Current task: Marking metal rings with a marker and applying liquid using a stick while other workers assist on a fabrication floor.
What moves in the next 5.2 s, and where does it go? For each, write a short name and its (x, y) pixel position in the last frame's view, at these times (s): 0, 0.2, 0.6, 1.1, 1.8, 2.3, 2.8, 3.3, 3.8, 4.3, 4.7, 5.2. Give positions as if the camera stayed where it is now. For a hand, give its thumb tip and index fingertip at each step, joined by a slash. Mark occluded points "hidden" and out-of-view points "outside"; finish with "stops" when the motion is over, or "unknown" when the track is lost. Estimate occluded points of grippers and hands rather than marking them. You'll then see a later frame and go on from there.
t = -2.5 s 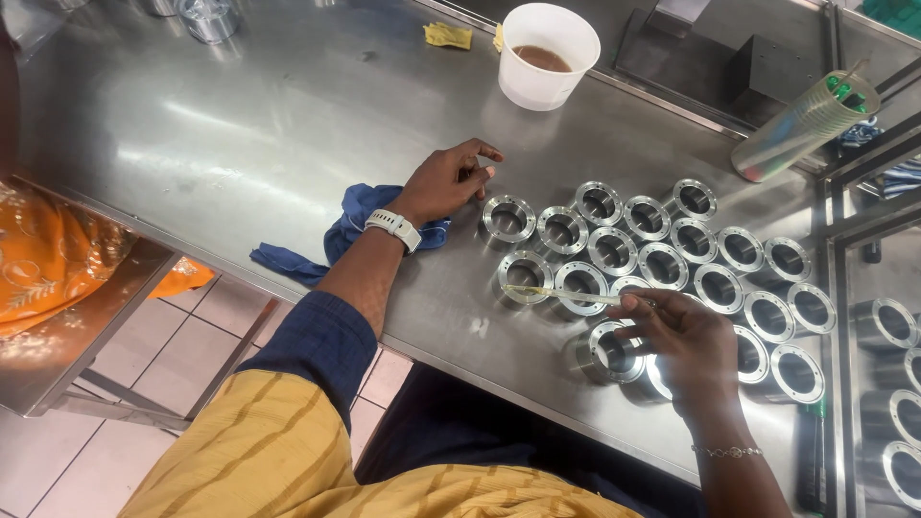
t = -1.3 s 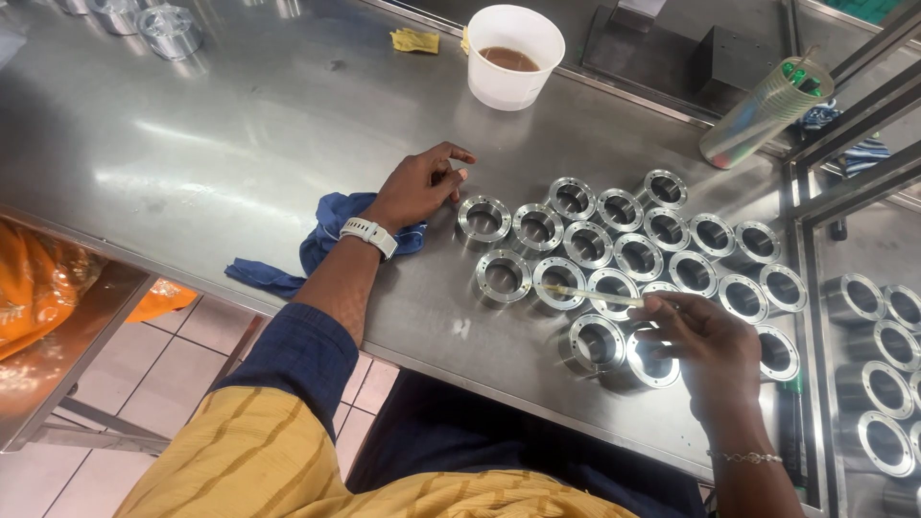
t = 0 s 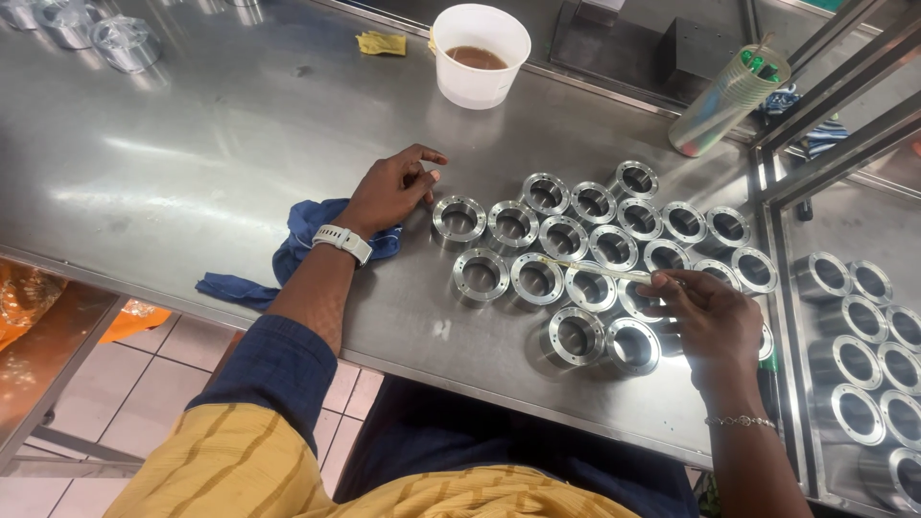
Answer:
thin dropper stick: (619, 273) (629, 282) (625, 309) (647, 293) (656, 292) (677, 309) (680, 312) (652, 319) (651, 318) (630, 268) (619, 268) (642, 254)
right hand: (658, 278)/(659, 276) (678, 290)/(674, 286) (681, 312)/(676, 312) (708, 305)/(706, 303) (699, 301)/(701, 298) (734, 324)/(733, 325) (735, 325)/(732, 325) (709, 327)/(706, 326) (704, 328)/(701, 325) (679, 275)/(680, 275) (673, 275)/(672, 274) (689, 263)/(687, 262)

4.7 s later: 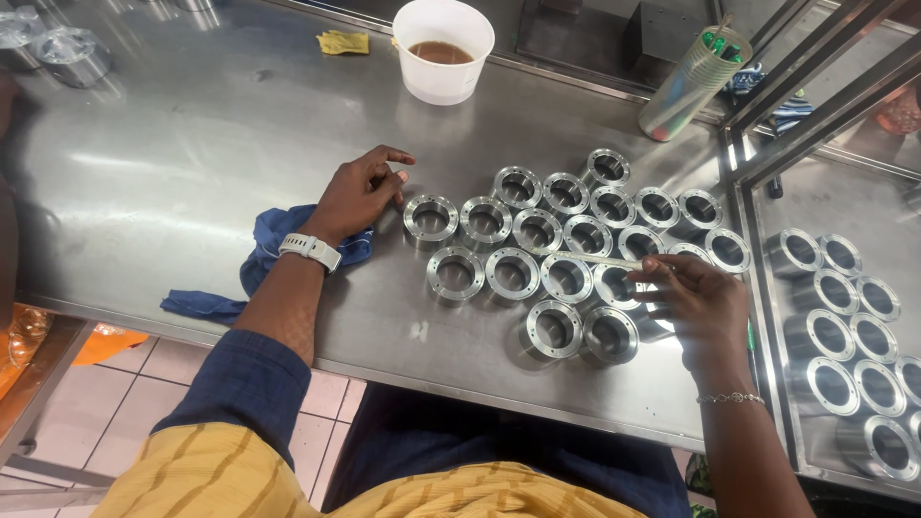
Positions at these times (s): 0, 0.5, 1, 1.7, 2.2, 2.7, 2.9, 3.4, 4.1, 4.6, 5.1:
thin dropper stick: (596, 259) (617, 243) (621, 224) (583, 224) (579, 223) (577, 219) (577, 218) (667, 243) (700, 282) (684, 281) (602, 204)
blue cloth rag: (265, 250) (265, 250) (265, 250) (265, 250) (265, 250) (265, 250) (265, 250) (265, 250) (265, 250) (271, 259) (218, 231)
steel ring: (430, 222) (430, 222) (430, 222) (430, 222) (430, 222) (430, 222) (430, 222) (430, 222) (430, 222) (373, 200) (302, 162)
steel ring: (485, 223) (485, 223) (485, 223) (485, 223) (485, 223) (485, 223) (485, 223) (485, 223) (475, 222) (427, 186) (347, 132)
steel ring: (537, 232) (537, 232) (537, 232) (537, 232) (537, 232) (537, 232) (537, 232) (537, 232) (529, 237) (464, 217) (384, 164)
steel ring: (455, 275) (455, 275) (455, 275) (455, 275) (455, 275) (455, 275) (455, 275) (455, 275) (455, 275) (347, 246) (276, 209)
steel ring: (566, 278) (566, 278) (566, 278) (566, 278) (566, 278) (566, 278) (566, 278) (566, 278) (552, 286) (460, 271) (395, 213)
left hand: (404, 179)/(411, 164) (401, 178)/(409, 165) (401, 180)/(409, 165) (401, 178)/(408, 163) (400, 175)/(409, 159) (505, 247)/(501, 208) (515, 266)/(510, 217) (530, 300)/(549, 250) (542, 287)/(516, 238) (450, 261)/(448, 212) (384, 200)/(379, 159)
right hand: (648, 263)/(648, 262) (664, 249)/(661, 249) (667, 229)/(665, 231) (632, 226)/(630, 227) (630, 224)/(629, 225) (626, 218)/(625, 216) (624, 215)/(623, 214) (723, 258)/(721, 252) (765, 308)/(761, 302) (739, 298)/(738, 289) (655, 213)/(652, 206)

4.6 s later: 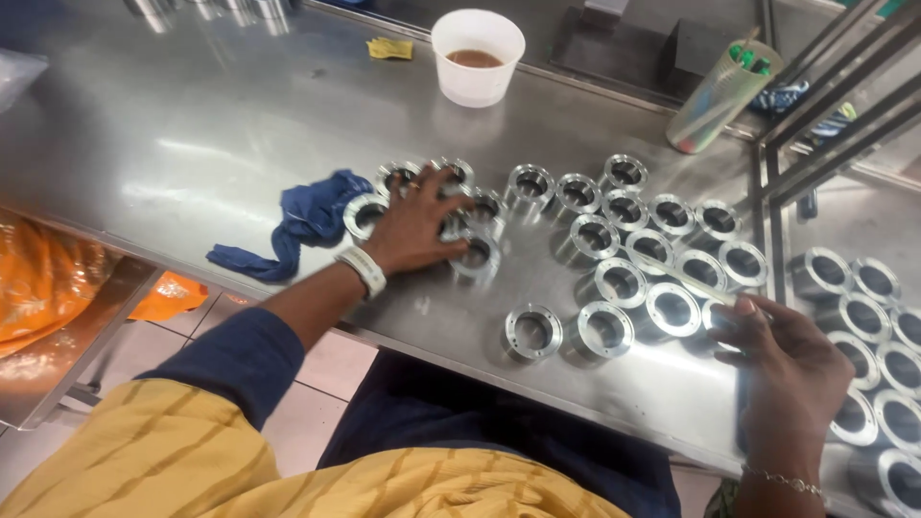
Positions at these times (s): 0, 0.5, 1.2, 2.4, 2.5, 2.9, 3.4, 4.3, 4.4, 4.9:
thin dropper stick: (691, 285) (612, 202) (513, 49) (577, 63) (607, 94) (598, 188) (589, 185) (598, 216) (602, 217) (620, 200)
blue cloth rag: (299, 220) (262, 197) (254, 204) stops
steel ring: (397, 181) (341, 145) stops
steel ring: (450, 176) (385, 123) stops
steel ring: (484, 209) (415, 154) stops
steel ring: (367, 217) (313, 183) (313, 193) stops
steel ring: (473, 258) (420, 198) stops
left hand: (466, 249)/(469, 203) (412, 188)/(412, 150) (560, 226)/(546, 144) (532, 222)/(532, 154) (530, 219)/(530, 155) (515, 211)/(518, 144) stops
right hand: (744, 305)/(746, 298) (662, 213)/(663, 207) (531, 36)/(542, 42) (610, 64)/(620, 63) (653, 103)/(658, 104) (640, 194)/(639, 198) (628, 188)/(630, 193) (640, 225)/(642, 224) (642, 225)/(644, 225) (656, 208)/(659, 208)

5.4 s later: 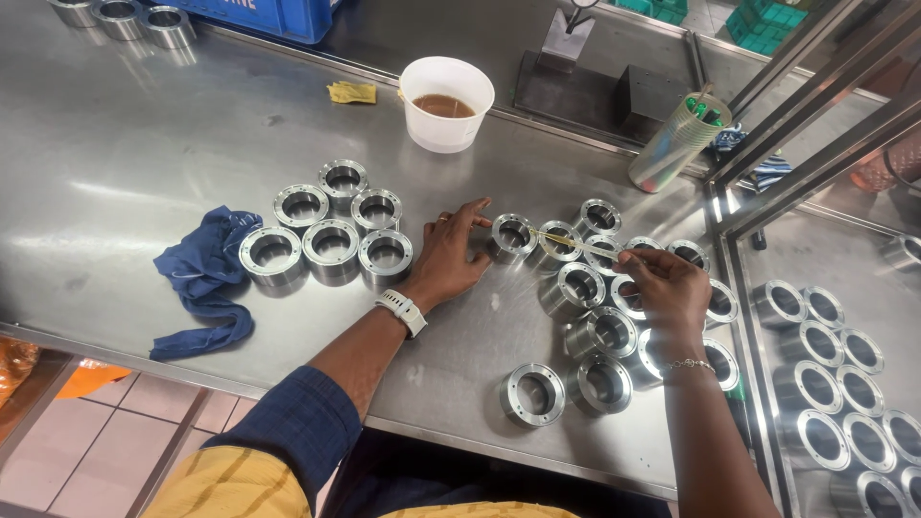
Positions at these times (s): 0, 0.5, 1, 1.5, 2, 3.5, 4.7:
thin dropper stick: (584, 246) (603, 262) (621, 248) (614, 246) (634, 275) (625, 308) (666, 321)
right hand: (625, 255)/(626, 254) (640, 273)/(641, 270) (660, 259)/(660, 261) (651, 257)/(654, 258) (678, 287)/(677, 285) (672, 324)/(675, 321) (717, 335)/(716, 333)

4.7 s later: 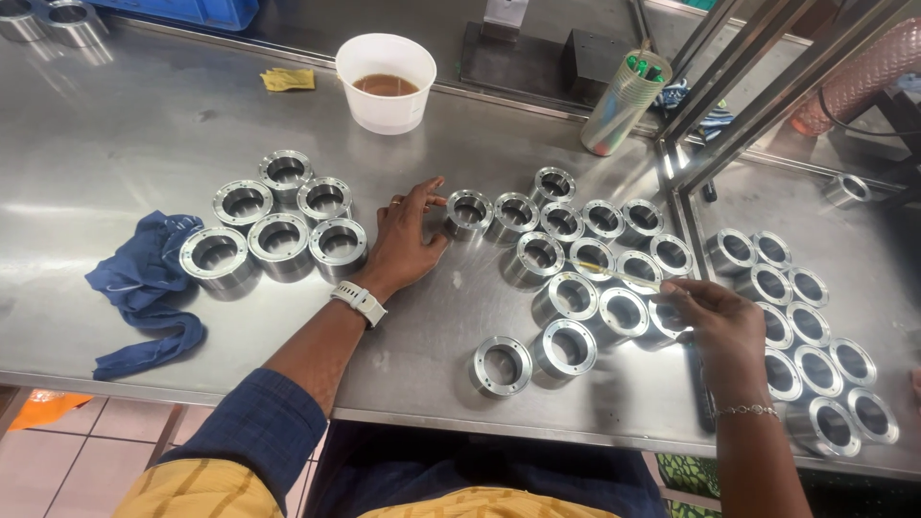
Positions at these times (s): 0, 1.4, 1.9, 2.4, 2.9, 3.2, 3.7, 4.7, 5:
thin dropper stick: (622, 278) (618, 303) (638, 318) (640, 319) (616, 325) (646, 322) (667, 330) (599, 346) (601, 346)
steel ring: (468, 213) (468, 213) (468, 213) (468, 213) (468, 213) (468, 213) (466, 206) (347, 203) (356, 211)
steel ring: (514, 216) (514, 216) (514, 216) (514, 216) (514, 216) (514, 216) (512, 204) (387, 182) (392, 183)
steel ring: (535, 259) (535, 259) (535, 259) (535, 259) (535, 259) (536, 253) (515, 248) (397, 221) (406, 222)
steel ring: (567, 298) (567, 298) (567, 298) (567, 298) (567, 298) (563, 293) (526, 292) (378, 266) (387, 267)
left hand: (442, 243)/(440, 179) (501, 275)/(507, 217) (475, 307)/(478, 247) (449, 310)/(446, 255) (542, 312)/(567, 265) (549, 294)/(556, 231) (514, 285)/(518, 220) (379, 250)/(405, 199) (469, 333)/(487, 272)
right hand: (669, 285)/(670, 283) (668, 318)/(665, 314) (688, 336)/(688, 331) (692, 332)/(688, 330) (666, 340)/(667, 335) (699, 342)/(694, 338) (736, 356)/(731, 351) (656, 360)/(653, 353) (659, 363)/(658, 354)

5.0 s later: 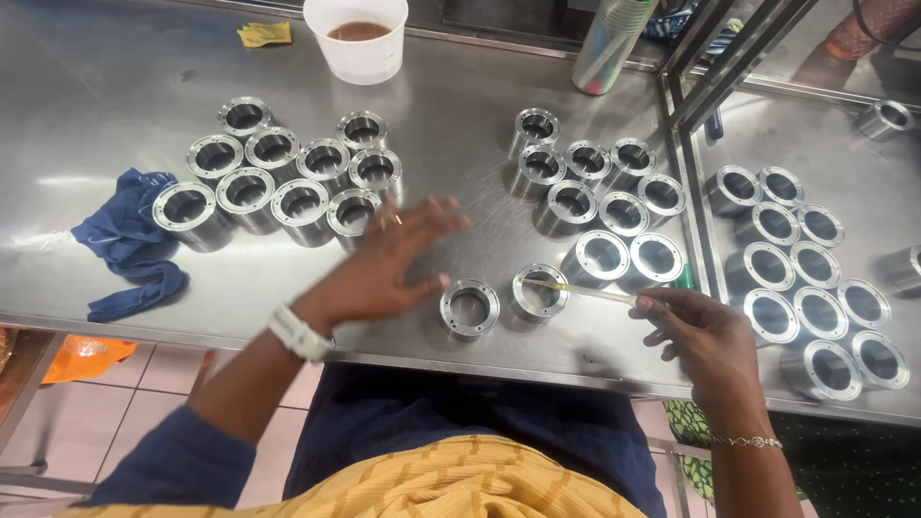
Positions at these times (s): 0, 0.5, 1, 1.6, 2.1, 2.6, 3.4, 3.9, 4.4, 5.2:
thin dropper stick: (587, 291) (629, 293) (636, 305) (623, 317) (562, 291) (555, 293) (522, 300) (557, 322) (572, 313) (613, 254)
steel ring: (538, 292) (538, 292) (538, 292) (538, 292) (538, 292) (538, 292) (538, 292) (538, 292) (538, 292) (409, 230)
left hand: (445, 281)/(462, 217) (485, 350)/(477, 264) (482, 345)/(471, 262) (480, 343)/(470, 263) (479, 342)/(464, 260) (477, 340)/(463, 259) (477, 344)/(462, 257) (478, 343)/(466, 259) (483, 343)/(474, 260) (420, 248)/(427, 212)
right hand: (646, 305)/(646, 297) (687, 309)/(686, 305) (699, 317)/(696, 314) (682, 331)/(680, 326) (619, 301)/(616, 292) (608, 298)/(609, 291) (572, 305)/(575, 294) (619, 327)/(618, 320) (630, 326)/(626, 318) (681, 281)/(673, 271)

